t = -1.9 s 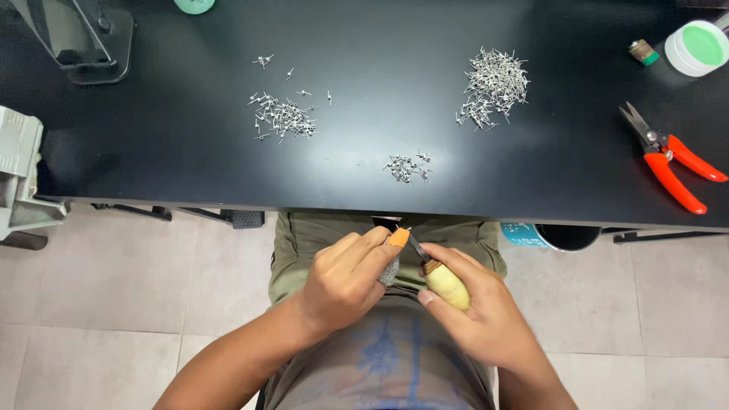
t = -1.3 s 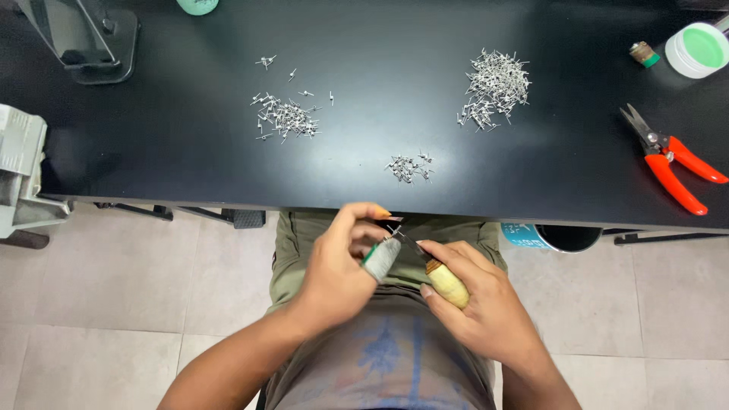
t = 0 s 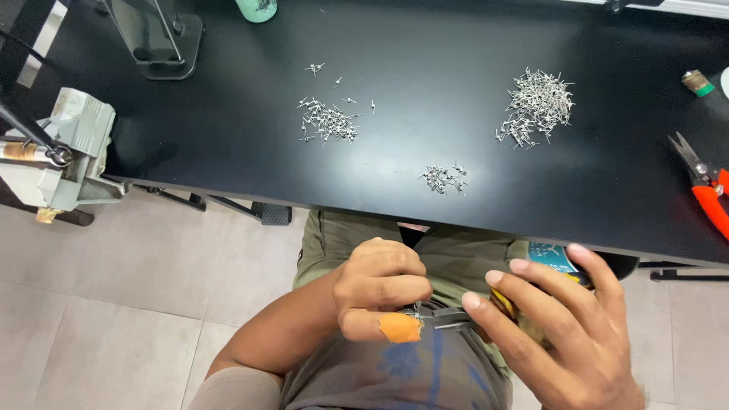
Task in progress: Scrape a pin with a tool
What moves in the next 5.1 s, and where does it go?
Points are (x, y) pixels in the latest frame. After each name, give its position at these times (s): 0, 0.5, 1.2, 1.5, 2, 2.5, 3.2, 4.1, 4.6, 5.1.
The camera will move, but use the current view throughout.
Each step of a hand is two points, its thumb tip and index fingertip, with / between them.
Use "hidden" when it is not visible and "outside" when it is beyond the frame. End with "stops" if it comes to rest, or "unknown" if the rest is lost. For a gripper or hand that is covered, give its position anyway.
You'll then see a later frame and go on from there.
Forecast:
scraper tool with pale yellow handle: (492, 307) (496, 307) (472, 312) (466, 313) (479, 314) (481, 314) (469, 314) (541, 186) (479, 156) (510, 163)
left hand: (413, 317)/(404, 321) (428, 311)/(412, 311) (425, 317)/(411, 314) (423, 315)/(403, 315) (416, 318)/(407, 316) (416, 309)/(400, 317) (416, 312)/(400, 317) (342, 134)/(337, 123) (374, 169)/(381, 145) (416, 220)/(422, 196)
right hand: (499, 313)/(471, 302) (494, 313)/(475, 295) (494, 322)/(476, 295) (481, 322)/(475, 300) (495, 315)/(482, 298) (508, 331)/(487, 295) (483, 325)/(477, 300) (508, 197)/(531, 159) (472, 175)/(471, 149) (497, 181)/(495, 154)

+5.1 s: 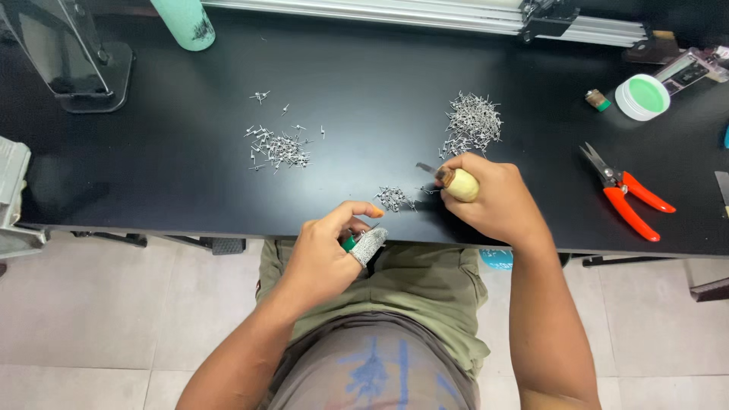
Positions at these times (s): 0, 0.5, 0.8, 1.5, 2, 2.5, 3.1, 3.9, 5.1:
scraper tool with pale yellow handle: (453, 181) (500, 188) (491, 223) (438, 260) (419, 284) (420, 284) (420, 283) (426, 286) (429, 285)
small silver metal pin: hidden hidden (437, 241) (403, 242) (395, 237) (398, 228) (398, 238) stops
left hand: (374, 242)/(377, 219) (398, 236)/(415, 220) (404, 259)/(428, 249) (399, 250)/(409, 239) (390, 251)/(399, 235) (355, 259)/(394, 228) (392, 248)/(399, 256) (378, 258)/(403, 238) (357, 269)/(397, 246)
right hand: (444, 199)/(440, 174) (460, 195)/(477, 168) (450, 230)/(469, 207) (420, 277)/(438, 223) (404, 295)/(408, 253) (406, 295)/(407, 255) (406, 290)/(410, 254) (413, 299)/(413, 257) (415, 298)/(414, 258)

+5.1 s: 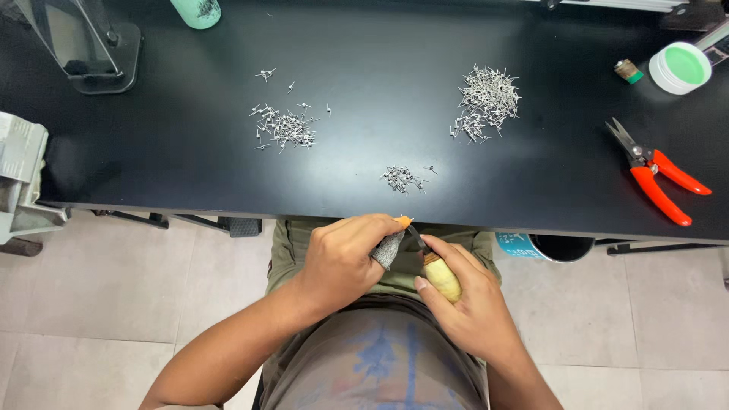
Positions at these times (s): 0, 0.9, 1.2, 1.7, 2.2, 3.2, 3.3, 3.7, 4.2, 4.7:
scraper tool with pale yellow handle: (435, 266) (433, 273) (436, 274) (432, 276) (431, 275) (436, 275) (435, 275) (432, 275) (426, 275) (460, 302)
small silver metal pin: (407, 219) (399, 224) (404, 231) (404, 228) (400, 228) (405, 226) (407, 227) (397, 229) (392, 261) (384, 317)
left hand: (360, 250)/(401, 226) (392, 221)/(403, 219) (380, 235)/(404, 238) (397, 245)/(408, 230) (394, 244)/(403, 231) (370, 248)/(396, 235) (364, 258)/(396, 239) (399, 243)/(395, 228) (392, 242)/(391, 233) (374, 328)/(368, 328)
right hand: (421, 279)/(421, 239) (422, 285)/(428, 241) (422, 289)/(426, 248) (416, 289)/(418, 248) (416, 290)/(417, 247) (422, 289)/(421, 245) (423, 289)/(420, 244) (423, 290)/(418, 247) (422, 284)/(421, 242) (464, 308)/(444, 295)

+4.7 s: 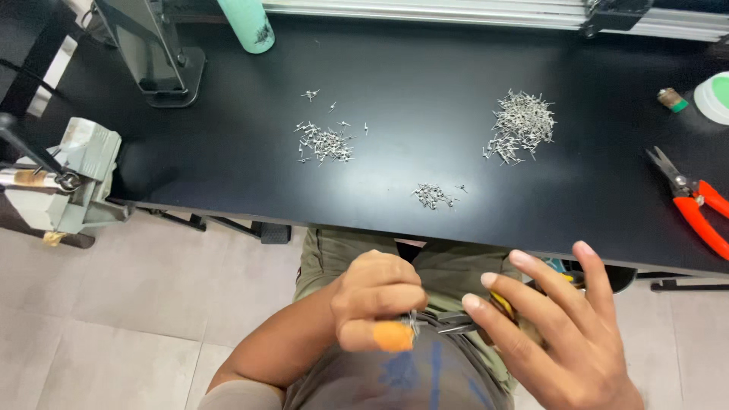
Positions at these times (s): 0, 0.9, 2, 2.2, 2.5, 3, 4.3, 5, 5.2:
scraper tool with pale yellow handle: (490, 314) (502, 300) (445, 289) (445, 289) (446, 294) (445, 294) (439, 301) (439, 307) (442, 315)
small silver metal pin: (415, 322) hidden (426, 242) (426, 242) (429, 244) (427, 246) (428, 249) stops
left hand: (405, 331)/(398, 331) (398, 322)/(407, 302) (407, 251)/(429, 242) (400, 253)/(429, 243) (425, 250)/(434, 253) (420, 251)/(431, 247) (415, 254)/(429, 248) (415, 262)/(429, 252) (408, 262)/(426, 257)
right hand: (494, 321)/(474, 306) (488, 306)/(479, 277) (430, 302)/(431, 257) (429, 303)/(432, 258) (432, 303)/(440, 261) (429, 307)/(432, 264) (423, 312)/(432, 274) (424, 320)/(430, 277) (427, 329)/(429, 287)

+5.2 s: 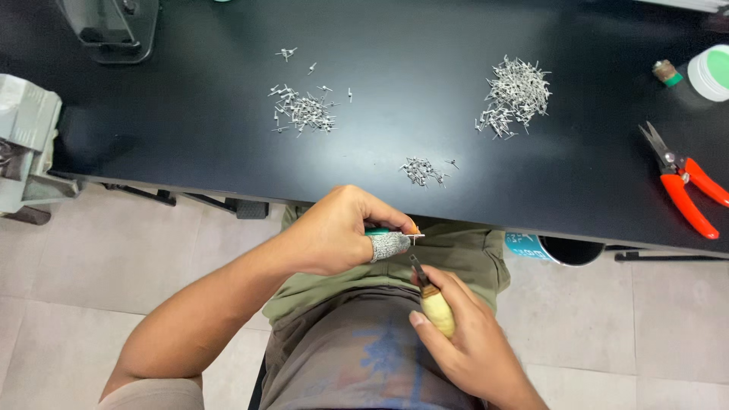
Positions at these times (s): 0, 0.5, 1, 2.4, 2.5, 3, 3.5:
scraper tool with pale yellow handle: (432, 300) (513, 188) (508, 145) (445, 270) stops
small silver metal pin: (416, 237) (319, 135) hidden hidden hidden hidden hidden
left hand: (398, 246)/(416, 240) (308, 147)/(327, 132) (333, 174)/(350, 152) (419, 230)/(428, 212) (419, 232)/(428, 213) (379, 241)/(424, 211) (372, 238)/(420, 215)
right hand: (416, 314)/(418, 271) (469, 200)/(512, 141) (472, 146)/(490, 120) (426, 278)/(436, 239) stops

